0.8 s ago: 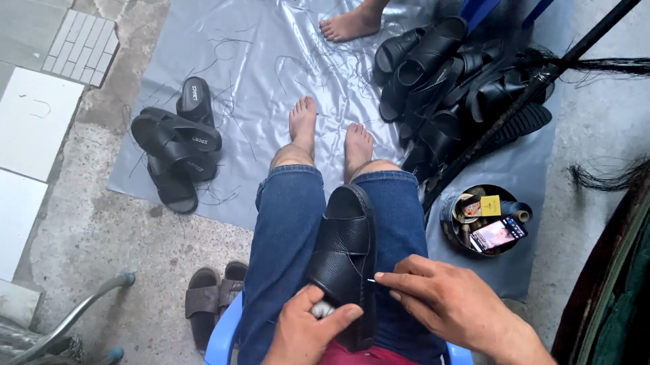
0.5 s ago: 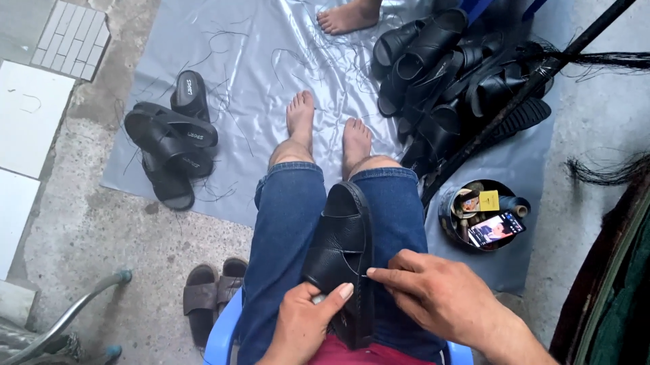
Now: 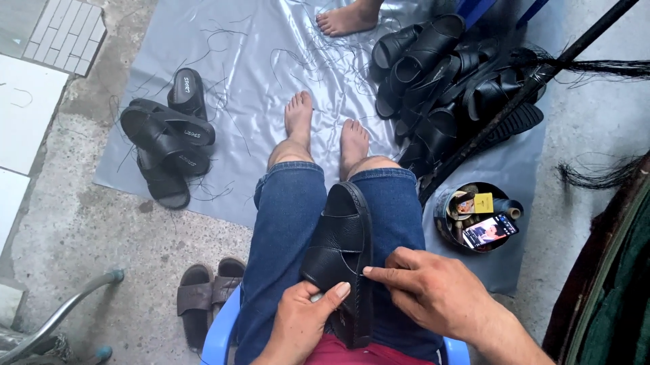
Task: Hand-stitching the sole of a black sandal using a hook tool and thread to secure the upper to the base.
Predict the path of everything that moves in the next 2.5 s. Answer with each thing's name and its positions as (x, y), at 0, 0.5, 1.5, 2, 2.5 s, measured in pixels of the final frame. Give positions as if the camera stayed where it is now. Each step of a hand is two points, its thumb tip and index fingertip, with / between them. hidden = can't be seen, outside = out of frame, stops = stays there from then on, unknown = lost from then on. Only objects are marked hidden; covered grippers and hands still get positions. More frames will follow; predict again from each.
left hand: (345, 288)/(346, 289) (344, 287)/(346, 292) (349, 300)/(340, 314) (347, 305)/(341, 301) (344, 304)/(337, 300)
right hand: (392, 288)/(365, 272) (391, 287)/(363, 271) (378, 295)/(365, 270) (381, 292)/(360, 268) (384, 285)/(359, 264)

